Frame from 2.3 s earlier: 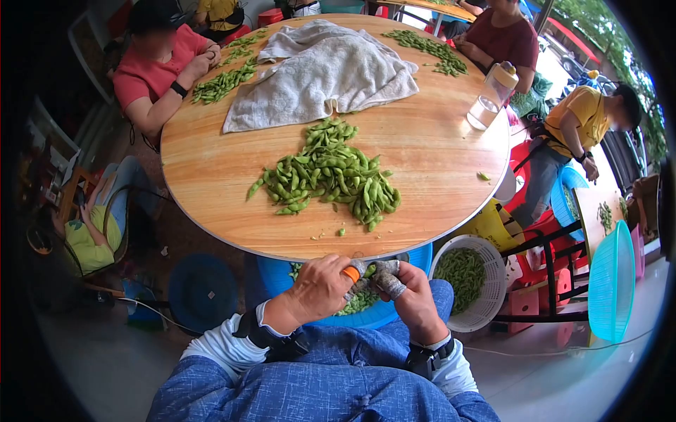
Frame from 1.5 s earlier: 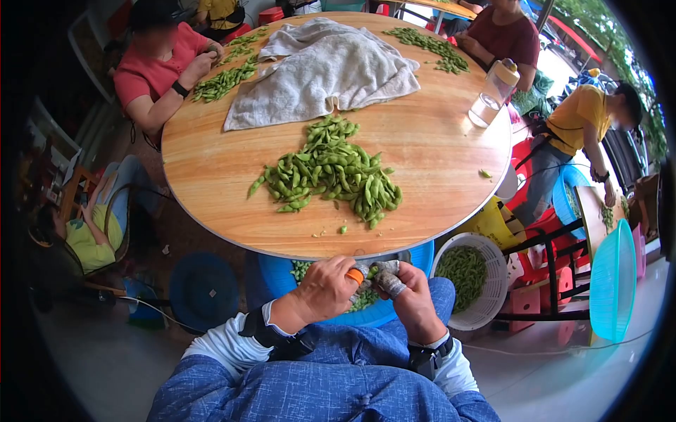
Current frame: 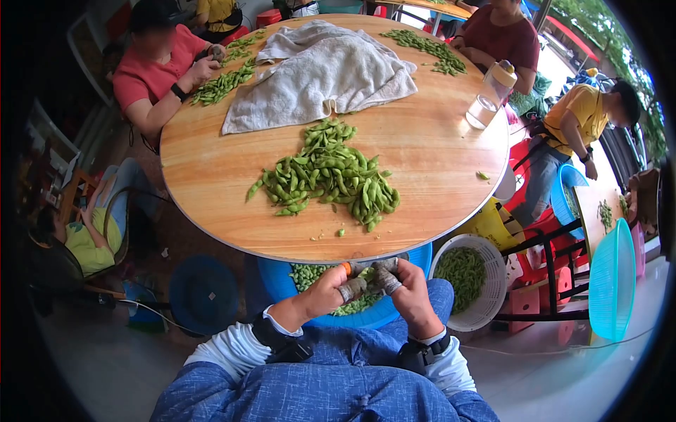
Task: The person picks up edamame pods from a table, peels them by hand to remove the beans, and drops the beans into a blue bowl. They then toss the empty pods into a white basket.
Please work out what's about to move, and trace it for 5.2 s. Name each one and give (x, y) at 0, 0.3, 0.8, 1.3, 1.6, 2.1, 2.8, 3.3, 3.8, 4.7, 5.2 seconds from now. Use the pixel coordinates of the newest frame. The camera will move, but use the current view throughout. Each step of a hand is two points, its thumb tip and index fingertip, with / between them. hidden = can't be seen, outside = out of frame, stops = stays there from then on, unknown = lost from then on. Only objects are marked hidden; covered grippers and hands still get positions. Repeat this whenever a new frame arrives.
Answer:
green edamame pod: (368, 272) (368, 274) (366, 272) (360, 278) (358, 281) (469, 286) hidden hidden hidden hidden hidden
green edamame pod: hidden hidden hidden hidden hidden hidden (376, 249) (375, 278) (377, 278) (375, 270) (365, 276)
left hand: (365, 281)/(375, 279) (362, 281)/(369, 276) (366, 277)/(372, 276) (356, 284)/(370, 277) (355, 285)/(371, 274) (351, 255)/(347, 244) (373, 251)/(370, 249) (364, 275)/(364, 279) (375, 289)/(376, 276) (367, 278)/(370, 269) (359, 275)/(363, 273)
right hand: (377, 275)/(373, 268) (374, 278)/(367, 272) (371, 282)/(367, 272) (369, 287)/(368, 278) (369, 288)/(368, 279) (473, 276)/(472, 274) (404, 273)/(397, 260) (388, 281)/(379, 276) (390, 278)/(383, 269) (379, 279)/(375, 267) (375, 288)/(373, 278)

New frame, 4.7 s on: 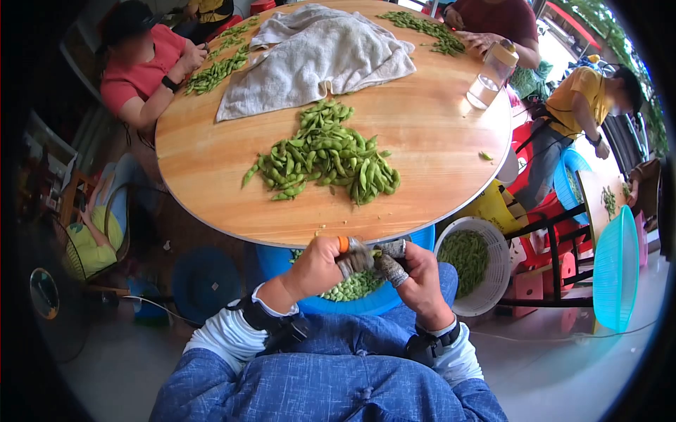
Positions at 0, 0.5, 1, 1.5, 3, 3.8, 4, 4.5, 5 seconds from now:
green edamame pod: (375, 254) (365, 261) (373, 255) (371, 265) (356, 256) (464, 237) hidden hidden hidden
left hand: (366, 263)/(370, 253) (359, 260)/(363, 258) (364, 265)/(369, 250) (367, 269)/(374, 266) (354, 256)/(362, 256) (360, 262)/(361, 267) (372, 270)/(368, 272) (368, 271)/(367, 274) (370, 265)/(373, 260)
right hand: (379, 263)/(375, 251) (376, 273)/(373, 263) (388, 253)/(380, 253) (382, 264)/(373, 253) (364, 266)/(360, 253) (445, 253)/(446, 239) (387, 277)/(381, 263) (382, 275)/(375, 264) (381, 267)/(383, 260)

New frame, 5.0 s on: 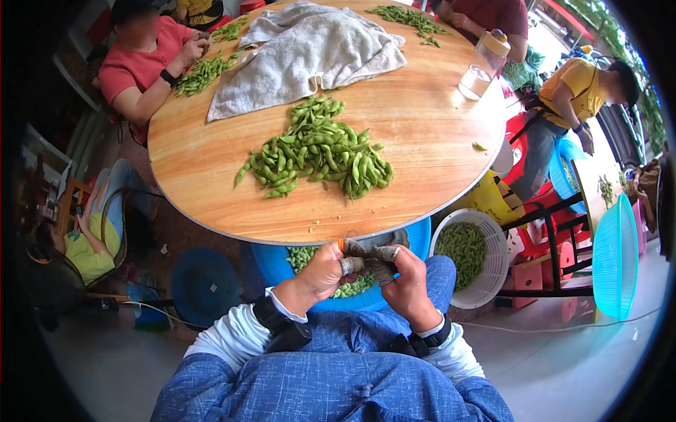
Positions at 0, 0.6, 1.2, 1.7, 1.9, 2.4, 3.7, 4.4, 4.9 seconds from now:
green edamame pod: hidden hidden hidden hidden hidden hidden hidden (314, 176) (352, 230)
left hand: (366, 259)/(368, 255) (332, 284)/(337, 274) (318, 222)/(320, 213) (347, 177)/(345, 174) (344, 176)/(341, 175) (342, 173)/(339, 173) (318, 184)/(315, 182) (310, 185)/(307, 169) (348, 238)/(351, 220)
right hand: (376, 261)/(379, 254) (378, 244)/(380, 241) (384, 234)/(384, 225) (450, 264)/(452, 257) (476, 330)/(488, 318) unknown

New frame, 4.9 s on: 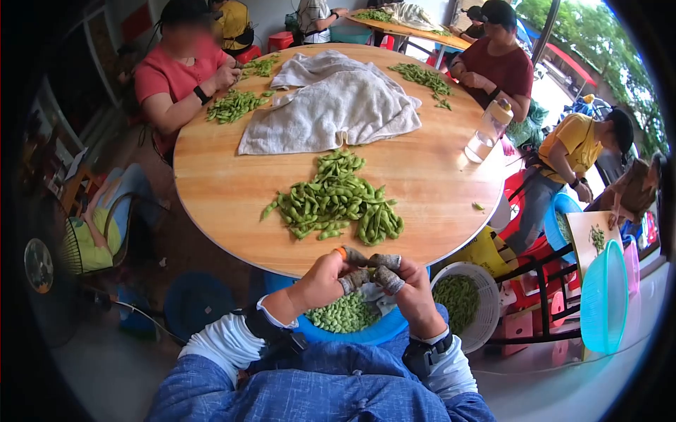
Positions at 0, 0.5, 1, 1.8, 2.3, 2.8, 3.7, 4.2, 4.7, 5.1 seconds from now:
green edamame pod: (370, 270) (363, 279) (370, 291) (373, 296) (367, 293) (367, 292) (373, 284) (370, 290) (366, 281) (368, 287)
left hand: (365, 276)/(368, 262) (361, 288)/(365, 286) (367, 301)/(363, 284) (354, 305)/(358, 293) (365, 301)/(366, 290) (361, 283)/(365, 294) (357, 282)/(370, 285) (375, 307)/(374, 293) (353, 276)/(360, 278) (364, 290)/(365, 279)
right hand: (379, 273)/(371, 261) (384, 284)/(379, 273) (390, 298)/(379, 289) (385, 301)/(378, 294) (380, 297)/(373, 285) (383, 296)/(376, 287) (385, 296)/(376, 283) (377, 292)/(372, 285) (388, 283)/(382, 269) (386, 296)/(379, 287)

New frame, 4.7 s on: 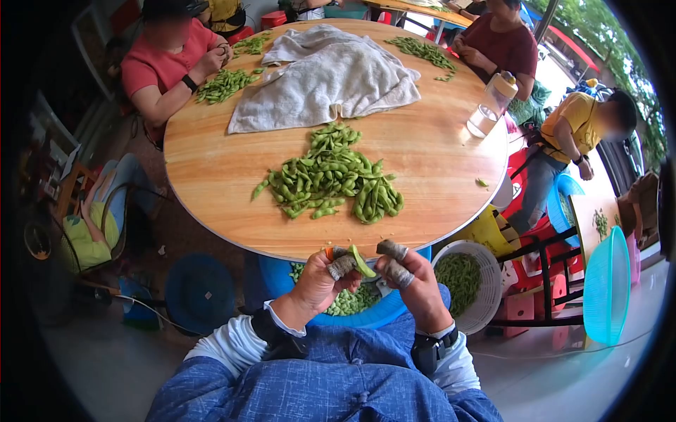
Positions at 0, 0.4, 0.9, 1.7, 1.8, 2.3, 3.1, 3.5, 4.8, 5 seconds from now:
green edamame pod: (362, 264) (365, 270) (362, 283) (464, 250) (485, 240) hidden hidden hidden hidden hidden
green edamame pod: hidden hidden hidden hidden hidden (336, 224) (480, 253) hidden hidden hidden
green edamame pod: hidden hidden hidden hidden hidden hidden hidden (330, 213) (373, 275) (373, 275)
left hand: (349, 259)/(356, 261) (361, 273)/(362, 261) (367, 292)/(377, 287) (341, 280)/(348, 267) (332, 245)/(327, 230) (334, 225)/(329, 229) (333, 221)/(328, 212) (330, 219)/(327, 216) (367, 283)/(373, 277) (368, 282)/(373, 276)
right hand: (386, 266)/(380, 250) (385, 280)/(377, 270) (379, 289)/(375, 282) (475, 261)/(469, 258) (484, 267)/(477, 265) (405, 270)/(398, 259) (483, 263)/(478, 256) (426, 264)/(419, 254) (382, 281)/(374, 270) (380, 280)/(374, 266)

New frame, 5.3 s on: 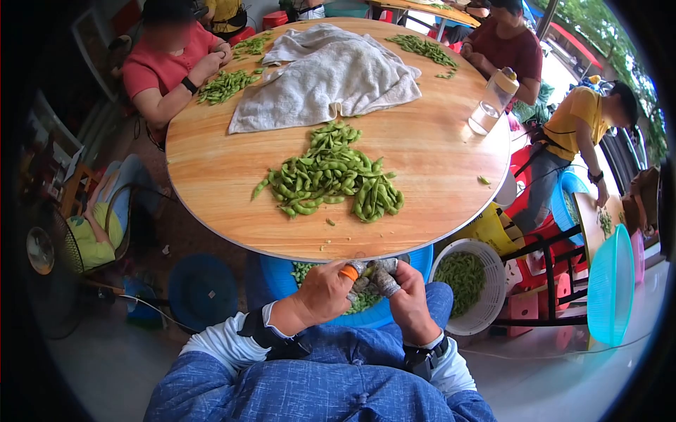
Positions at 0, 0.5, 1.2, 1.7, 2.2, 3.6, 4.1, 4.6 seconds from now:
green edamame pod: (369, 271) (367, 273) (366, 273) (354, 281) (470, 276) hidden hidden hidden
left hand: (348, 286)/(364, 261) (349, 290)/(364, 262) (361, 284)/(369, 262) (354, 281)/(360, 278) (346, 247)/(355, 236) (364, 263)/(377, 277) (367, 271)/(367, 273) (372, 274)/(367, 277)
right hand: (376, 275)/(369, 265) (375, 277)/(368, 266) (374, 280)/(368, 265) (372, 291)/(364, 280) (468, 274)/(466, 268) (390, 274)/(384, 262) (389, 280)/(381, 268) (388, 276)/(379, 269)

